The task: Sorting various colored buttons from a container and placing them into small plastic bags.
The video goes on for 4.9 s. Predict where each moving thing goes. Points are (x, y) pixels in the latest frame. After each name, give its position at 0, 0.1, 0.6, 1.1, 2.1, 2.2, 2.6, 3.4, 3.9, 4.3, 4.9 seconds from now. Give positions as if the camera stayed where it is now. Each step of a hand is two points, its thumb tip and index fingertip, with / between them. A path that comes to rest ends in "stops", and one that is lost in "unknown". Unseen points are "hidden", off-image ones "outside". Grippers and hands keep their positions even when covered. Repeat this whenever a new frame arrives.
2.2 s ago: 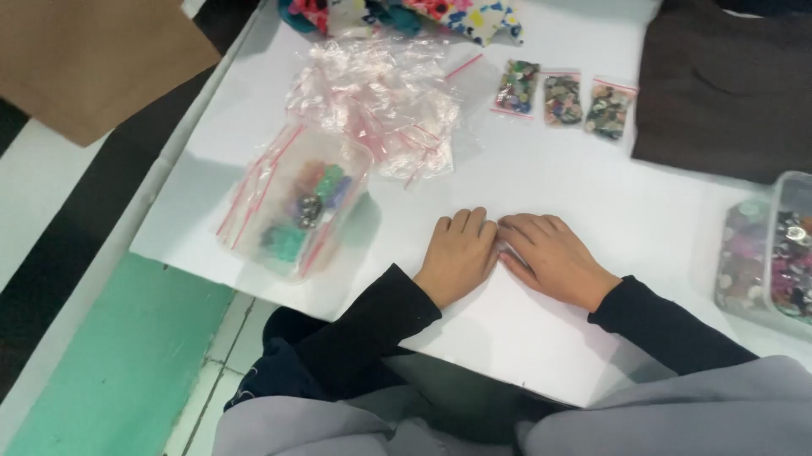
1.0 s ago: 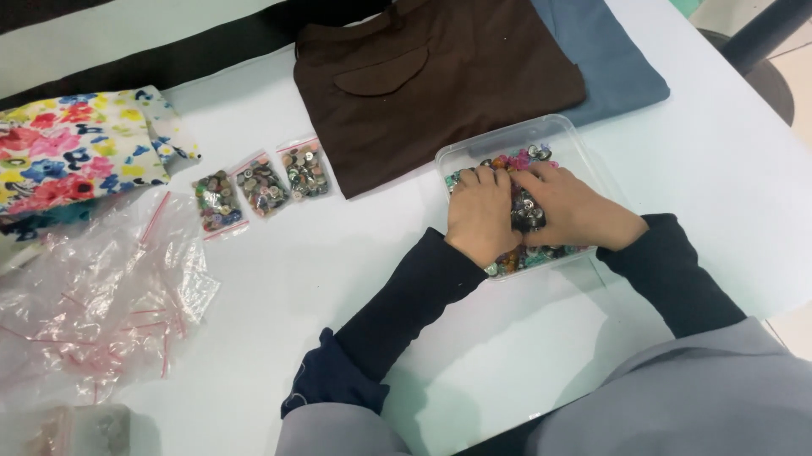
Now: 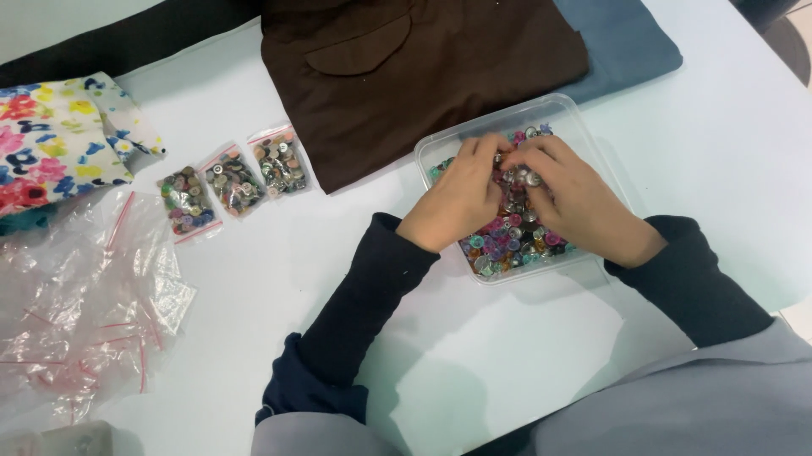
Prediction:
small pink button: hidden hidden hidden hidden (326, 239) (333, 244) (343, 247) (362, 253) (352, 253) stops
small pink button: hidden hidden hidden hidden (359, 268) (365, 256) (378, 240) stops
left hand: (491, 183)/(509, 146) (492, 189)/(510, 145) (482, 208)/(478, 202) (485, 229)/(490, 227) (319, 250)/(314, 239) (327, 251)/(326, 242) (345, 264)/(350, 250) (349, 263)/(345, 257) (345, 265)/(342, 255) (351, 268)/(341, 251) (469, 242)/(461, 248)
right hand: (527, 179)/(504, 161) (523, 178)/(502, 156) (499, 223)/(488, 203) (496, 203)/(486, 199) (353, 274)/(349, 270) (360, 264)/(356, 258) (377, 248)/(368, 243) (375, 250)/(370, 244) (374, 249)/(368, 240) (368, 256)/(363, 240) (499, 203)/(479, 192)

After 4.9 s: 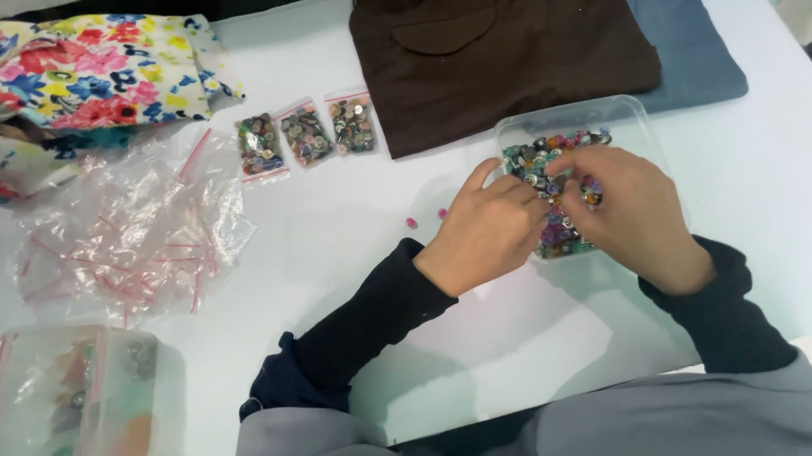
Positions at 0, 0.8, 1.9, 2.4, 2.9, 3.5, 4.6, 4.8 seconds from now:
left hand: (540, 216)/(530, 221) (526, 193)/(530, 194) (354, 237)/(360, 222) (353, 237)/(360, 217) (351, 237)/(359, 220) (351, 236)/(357, 225) (545, 219)/(542, 203) (555, 226)/(557, 197)
right hand: (576, 183)/(557, 172) (564, 201)/(563, 191) (377, 223)/(381, 211) (374, 232)/(378, 222) (404, 224)/(401, 212) (409, 225)/(412, 215) (593, 217)/(588, 171) (591, 236)/(573, 178)

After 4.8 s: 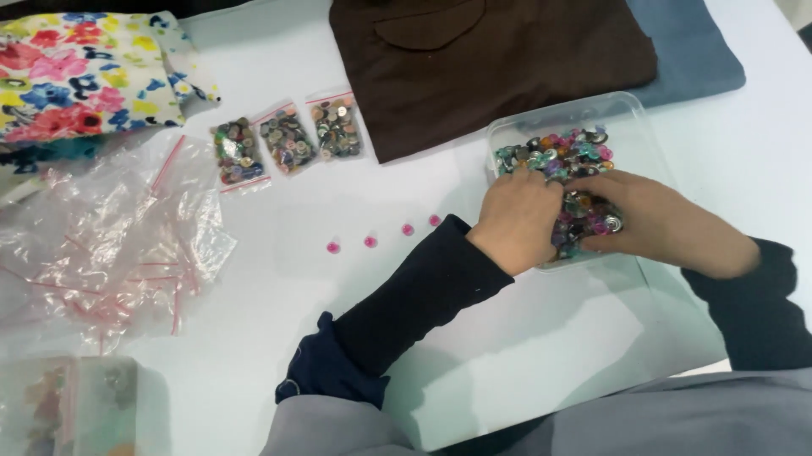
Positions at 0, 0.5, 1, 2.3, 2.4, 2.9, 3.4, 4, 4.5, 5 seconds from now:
small pink button: hidden hidden hidden (408, 259) (410, 259) hidden hidden hidden hidden (404, 238)
small pink button: hidden hidden hidden (435, 255) (437, 249) (444, 237) (447, 232) stops
left hand: (549, 236)/(550, 205) (547, 187)/(544, 196) (537, 220)/(539, 219) (398, 265)/(396, 260) (402, 267)/(399, 259) (391, 259)/(400, 242) (412, 242)/(413, 223) (411, 250)/(408, 225) (407, 254)/(403, 208) (517, 204)/(538, 200)
right hand: (586, 246)/(567, 185) (570, 215)/(557, 190) (563, 251)/(555, 229) (428, 261)/(425, 254) (427, 255)/(426, 242) (441, 243)/(419, 215) (438, 237)/(430, 220) (436, 232)/(431, 217) (430, 245)/(429, 217) (568, 200)/(555, 184)

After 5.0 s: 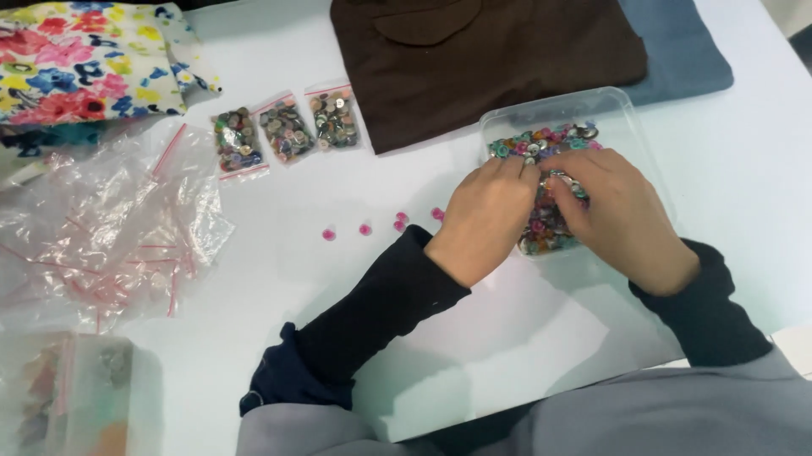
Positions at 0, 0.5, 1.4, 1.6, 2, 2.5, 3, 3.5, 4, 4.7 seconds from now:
small pink button: hidden hidden hidden (356, 300) (354, 434) hidden hidden hidden hidden hidden
left hand: (507, 190)/(528, 186) (512, 185)/(513, 194) (334, 243)/(339, 229) (321, 254)/(328, 238) (326, 251)/(332, 238) (323, 250)/(331, 237) (323, 254)/(333, 234) (361, 248)/(379, 226) (504, 190)/(506, 193) (512, 175)/(505, 178)
right hand: (555, 185)/(543, 169) (537, 197)/(534, 181) (395, 256)/(386, 250) (379, 254)/(372, 249) (343, 361)/(326, 355) (337, 416)/(306, 388) (363, 260)/(346, 233) (425, 242)/(406, 217) (525, 200)/(522, 192) (561, 148)/(550, 163)

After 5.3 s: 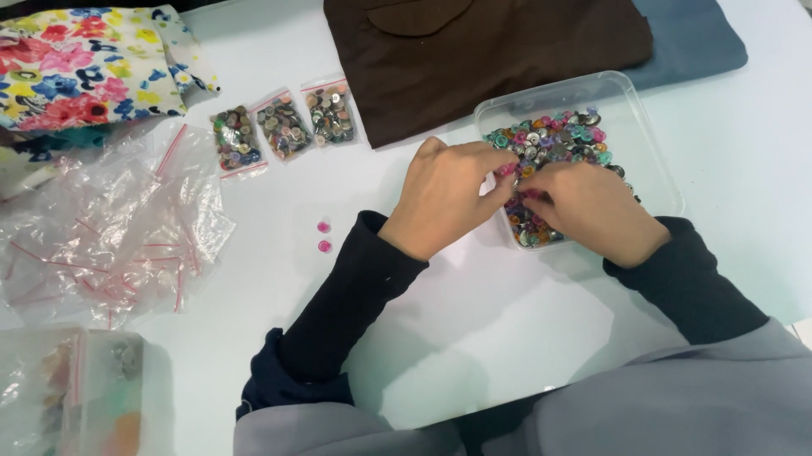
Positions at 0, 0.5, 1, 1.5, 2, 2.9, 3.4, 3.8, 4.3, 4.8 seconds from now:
small pink button: (506, 170) (377, 191) (366, 228) (368, 225) stops
small pink button: hidden hidden (384, 234) (348, 222) (337, 229) (318, 241) (295, 249) (276, 255) (274, 252) (272, 250)
left hand: (505, 176)/(515, 165) (372, 203)/(384, 182) (356, 238)/(359, 229) (316, 231)/(317, 211) (246, 242)/(251, 227) (290, 262)/(287, 236) (286, 263)/(293, 248) (239, 272)/(238, 252) (204, 293)/(198, 275) (208, 292)/(205, 279)
right hand: (528, 201)/(524, 194) (514, 169)/(516, 157) (383, 238)/(383, 232) (344, 234)/(344, 224) (272, 244)/(271, 237) (310, 251)/(300, 225) (314, 245)/(306, 233) (271, 271)/(259, 244) (209, 297)/(197, 266) (236, 290)/(214, 284)

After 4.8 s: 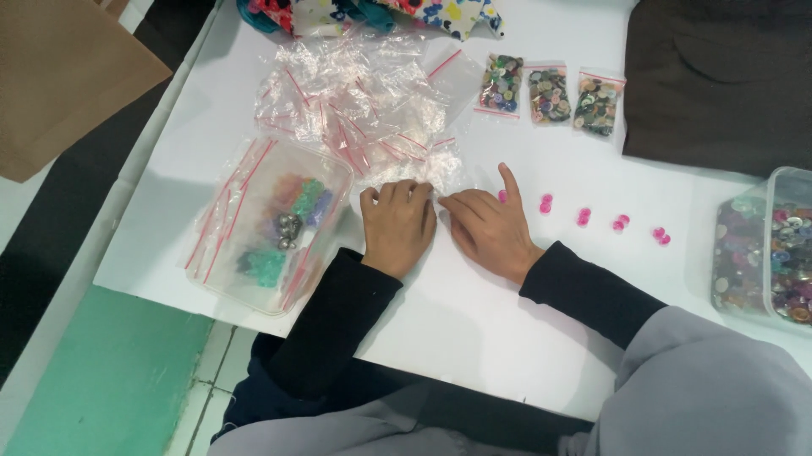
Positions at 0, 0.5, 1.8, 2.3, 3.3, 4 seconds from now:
small clear zip bag: (431, 180) (486, 213) (579, 229) (581, 223) (564, 200) (497, 154)
left hand: (426, 204)/(429, 192) (466, 203)/(477, 195) (586, 167)/(572, 199) (575, 213)/(570, 211) (586, 165)/(595, 197) (494, 102)/(526, 115)
right hand: (453, 215)/(442, 201) (506, 240)/(519, 223) (591, 234)/(608, 216) (598, 248)/(601, 223) (594, 212)/(593, 198) (520, 211)/(509, 203)

